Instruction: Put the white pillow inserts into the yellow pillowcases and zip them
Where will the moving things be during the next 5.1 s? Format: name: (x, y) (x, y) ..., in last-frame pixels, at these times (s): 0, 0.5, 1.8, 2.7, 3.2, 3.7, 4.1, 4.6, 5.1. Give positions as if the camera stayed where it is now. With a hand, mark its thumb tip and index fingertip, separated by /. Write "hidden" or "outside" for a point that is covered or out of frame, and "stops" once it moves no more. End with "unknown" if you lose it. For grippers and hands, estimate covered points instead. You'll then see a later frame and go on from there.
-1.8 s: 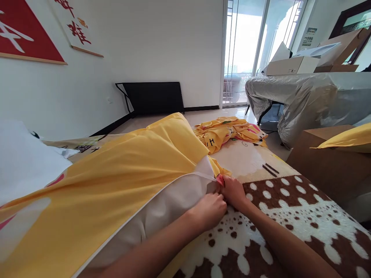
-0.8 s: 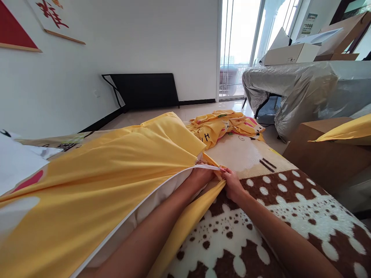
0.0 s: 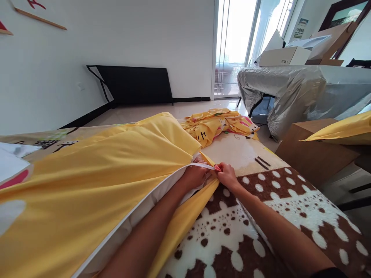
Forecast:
yellow rabbit-print pillowcase: (96, 185) (101, 182) (103, 182) (101, 184) (104, 182) (107, 179) (107, 179) (104, 185) (103, 186)
white pillow insert: (142, 210) (144, 214) (143, 215) (142, 215) (144, 216) (149, 210) (147, 216) (147, 217) (147, 220)
left hand: (208, 174)/(212, 174) (208, 173)/(207, 175) (209, 179)/(213, 181) (212, 174)/(217, 173) (211, 177)/(218, 176) (215, 177)/(219, 181) (214, 175)/(210, 174) (214, 174)/(210, 169) (210, 171)/(208, 168)
right hand: (217, 173)/(216, 173) (213, 170)/(214, 167) (213, 167)/(216, 172) (213, 169)/(215, 173) (212, 167)/(216, 173) (214, 167)/(219, 173) (213, 167)/(216, 173) (212, 169)/(219, 175) (212, 174)/(216, 176)

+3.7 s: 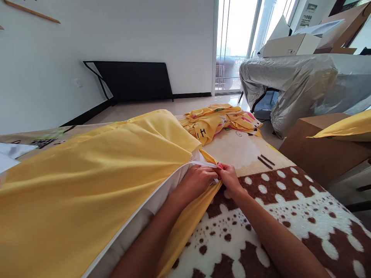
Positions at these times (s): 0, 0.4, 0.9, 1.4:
yellow rabbit-print pillowcase: (93, 184) (93, 184) (90, 190) (89, 192)
white pillow insert: (142, 216) (141, 220) (141, 222) (142, 224)
left hand: (215, 178)/(219, 182) (213, 175)/(210, 174) (213, 175)/(210, 169) (210, 171)/(208, 167)
right hand: (214, 167)/(220, 173) (213, 168)/(216, 174) (211, 170)/(219, 176) (212, 175)/(215, 177)

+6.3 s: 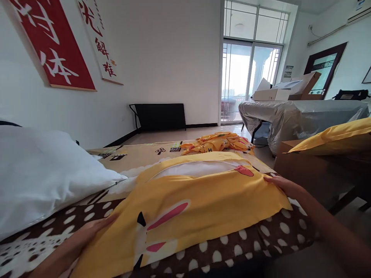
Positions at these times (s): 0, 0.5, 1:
yellow rabbit-print pillowcase: (191, 207) (185, 209) (195, 192)
right hand: (264, 182)/(264, 185) (267, 185)/(267, 188) (243, 177)/(238, 176)

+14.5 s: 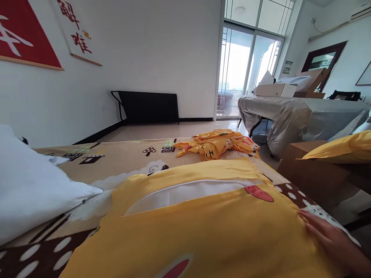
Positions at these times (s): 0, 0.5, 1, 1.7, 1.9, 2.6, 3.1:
yellow rabbit-print pillowcase: (200, 230) (196, 221) (197, 202) (193, 203) (195, 205) (199, 197) (195, 198)
white pillow insert: (188, 192) (186, 192) (192, 175) (189, 170) (186, 170) stops
right hand: (303, 222)/(296, 212) (259, 180)/(260, 185) (261, 165)/(259, 164) (206, 169)/(204, 161) (182, 180)/(184, 182) (230, 167)/(234, 173) (232, 164)/(234, 168)

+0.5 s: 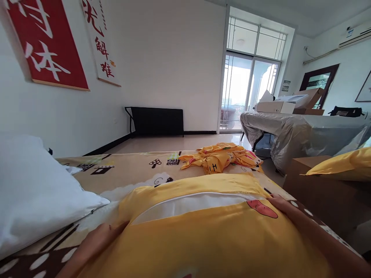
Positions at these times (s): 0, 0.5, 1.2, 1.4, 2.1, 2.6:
yellow rabbit-print pillowcase: (200, 236) (202, 215) (198, 215) (200, 217) (204, 210) (200, 211)
white pillow insert: (191, 205) (197, 187) (195, 182) (192, 182) stops
left hand: (129, 220)/(118, 238) (128, 191)/(127, 194) (176, 181)/(178, 183) (183, 188)/(182, 195) (143, 198)/(149, 198) (148, 197)/(149, 202)
right hand: (263, 195)/(266, 201) (265, 179)/(263, 178) (211, 182)/(209, 174) (188, 192)/(190, 193) (234, 180)/(238, 187) (236, 177)/(238, 182)

